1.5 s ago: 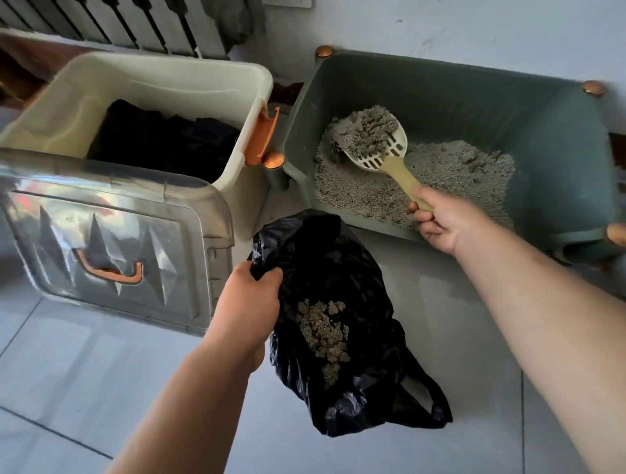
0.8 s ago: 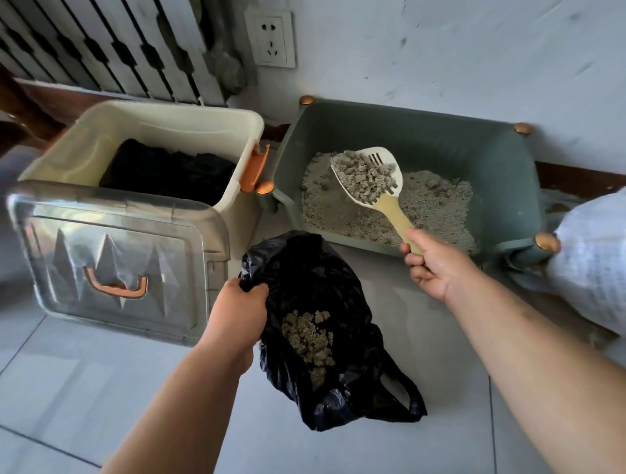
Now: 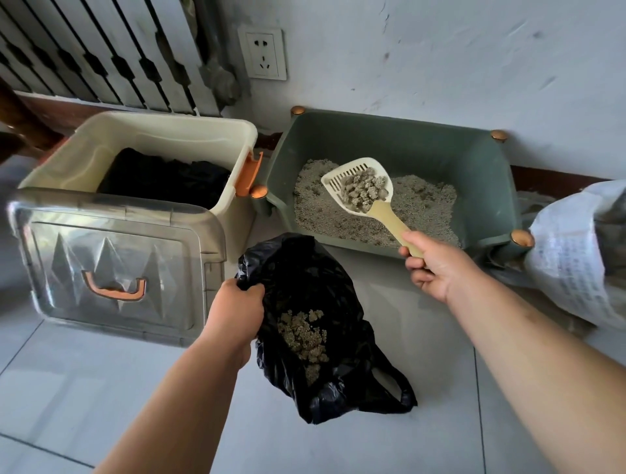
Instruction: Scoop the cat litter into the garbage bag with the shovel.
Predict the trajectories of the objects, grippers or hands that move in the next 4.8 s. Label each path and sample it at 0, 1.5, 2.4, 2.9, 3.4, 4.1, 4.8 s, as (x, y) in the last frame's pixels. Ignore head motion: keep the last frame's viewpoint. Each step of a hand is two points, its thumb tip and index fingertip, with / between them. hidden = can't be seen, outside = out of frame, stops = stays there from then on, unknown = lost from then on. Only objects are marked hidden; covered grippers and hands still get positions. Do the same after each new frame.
cream slotted litter scoop: (370, 198) (407, 209) (358, 229) (351, 205) (367, 201) (325, 201) (346, 203)
left hand: (257, 288)/(261, 289) (269, 293)/(274, 298) (271, 282)/(274, 285) (265, 279)/(269, 281) (267, 277)/(271, 279) (263, 273)/(266, 274) (260, 280)/(264, 278)
right hand: (402, 234)/(400, 237) (443, 218)/(439, 227) (390, 240)/(394, 250) (376, 230)/(375, 231) (391, 227)/(389, 229) (334, 216)/(328, 225) (370, 236)/(367, 235)

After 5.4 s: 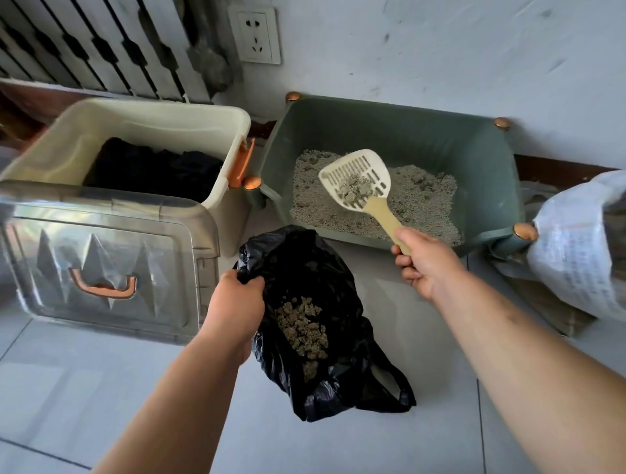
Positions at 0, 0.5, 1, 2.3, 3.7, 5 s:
cream slotted litter scoop: (367, 195) (360, 199) (334, 285) (430, 186) (321, 182) (354, 176)
left hand: (258, 281)/(261, 282) (250, 281)/(259, 282) (245, 278)/(249, 274) (273, 269)/(278, 267) (256, 267)/(262, 264) (246, 272)/(252, 267)
right hand: (395, 234)/(391, 232) (401, 240)/(398, 230) (400, 309)/(386, 286) (424, 220)/(422, 220) (325, 207)/(321, 211) (373, 213)/(371, 215)

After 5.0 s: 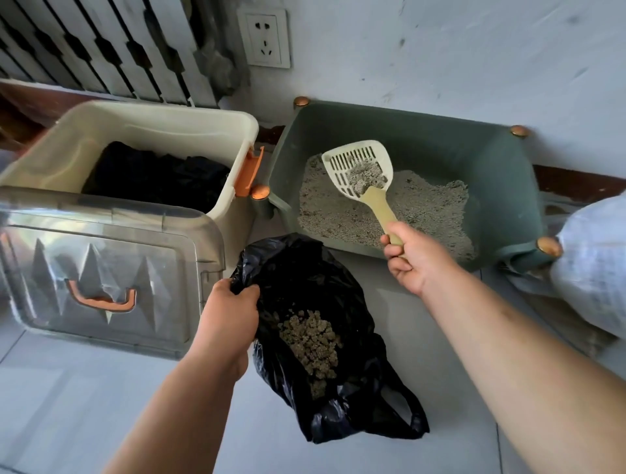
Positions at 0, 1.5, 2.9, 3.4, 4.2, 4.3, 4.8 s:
cream slotted litter scoop: (367, 186) (358, 260) (440, 229) (392, 235) (384, 209) (378, 208) (388, 217)
black plastic garbage bag: (321, 342) (319, 350) (326, 351) (329, 352) (326, 348) (325, 348) (324, 358)
left hand: (253, 287)/(259, 282) (240, 297)/(246, 293) (270, 331)/(278, 330) (278, 327)/(279, 325) (269, 317)/(273, 319) (273, 312)/(278, 315) (262, 351)/(267, 350)
right hand: (386, 225)/(385, 227) (420, 308)/(408, 292) (448, 234)/(456, 248) (427, 243)/(426, 253) (409, 240)/(406, 235) (412, 232)/(408, 225) (436, 206)/(434, 214)

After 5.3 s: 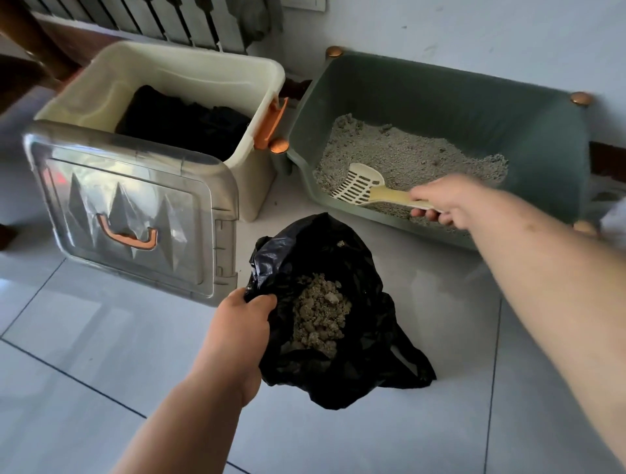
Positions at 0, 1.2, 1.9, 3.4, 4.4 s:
cream slotted litter scoop: (372, 192) (396, 171) (372, 154) (403, 166) (377, 220)
black plastic garbage bag: (328, 315) (324, 303) (320, 297) (322, 307) (320, 308)
left hand: (271, 307)/(278, 305) (270, 271)/(278, 270) (264, 260)/(271, 255) (265, 265)/(273, 268) (248, 261)/(255, 262)
right hand: (413, 198)/(409, 205) (439, 178)/(435, 189) (404, 171)/(403, 178) (451, 195)/(447, 193) (438, 258)/(432, 250)

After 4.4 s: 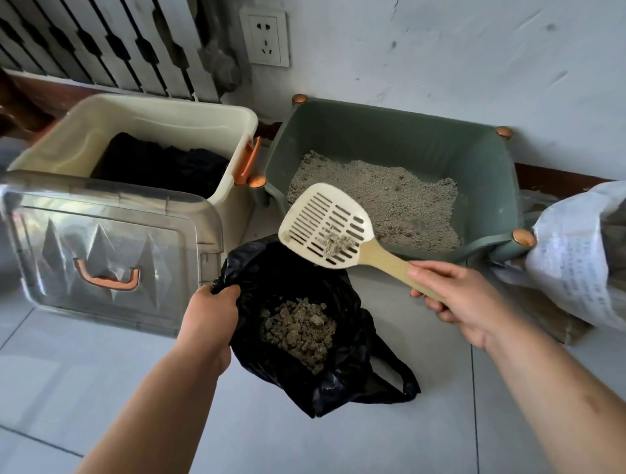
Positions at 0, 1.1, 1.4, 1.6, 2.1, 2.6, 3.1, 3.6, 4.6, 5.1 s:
cream slotted litter scoop: (352, 242) (421, 212) (405, 218) (372, 220) (323, 216) (325, 184) (355, 193) (374, 193) (316, 179) (320, 172)
left hand: (236, 292)/(242, 292) (274, 293)/(280, 291) (275, 291)/(280, 290) (273, 289)/(278, 289) (266, 289)/(273, 290) (262, 288)/(267, 289) (259, 290)/(267, 287) (268, 287)/(274, 286) (255, 282)/(263, 281) (249, 286)/(256, 285)
right hand: (409, 271)/(404, 265) (461, 215)/(457, 222) (452, 212)/(448, 222) (414, 224)/(412, 234) (345, 236)/(339, 234) (332, 210)/(330, 210) (371, 229)/(372, 223) (391, 233)/(393, 227) (309, 202)/(306, 198) (320, 205)/(316, 198)

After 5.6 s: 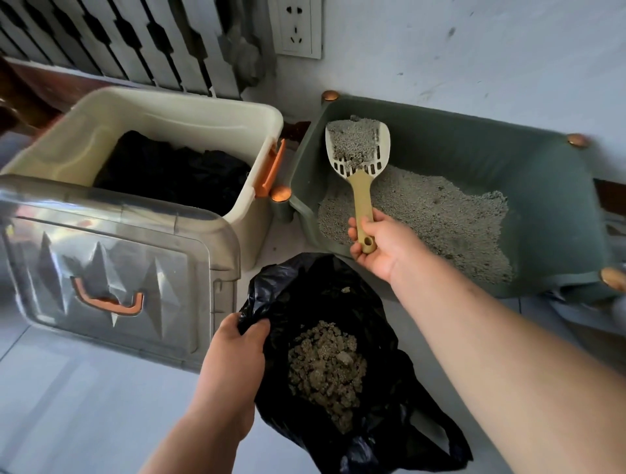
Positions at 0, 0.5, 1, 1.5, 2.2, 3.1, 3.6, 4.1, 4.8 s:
cream slotted litter scoop: (360, 170) (376, 179) (412, 213) (399, 242) (397, 275) (453, 250) (368, 234) (398, 216) (400, 207)
black plastic garbage bag: (337, 366) (339, 373) (345, 381) (343, 380) (340, 379) (347, 383) (348, 379) (345, 376) (349, 381)
left hand: (268, 323)/(277, 320) (271, 326)/(279, 323) (287, 332)/(294, 329) (272, 328)/(281, 324) (267, 324)/(273, 321) (292, 324)/(301, 320) (292, 318)/(301, 314) (284, 317)/(294, 312) (298, 322)/(305, 314)
right hand: (361, 223)/(362, 205) (380, 238)/(379, 219) (424, 274)/(424, 252) (440, 329)/(433, 299) (457, 364)/(452, 330) (501, 253)/(495, 269) (382, 248)/(387, 269) (416, 272)/(410, 270) (450, 247)/(443, 240)

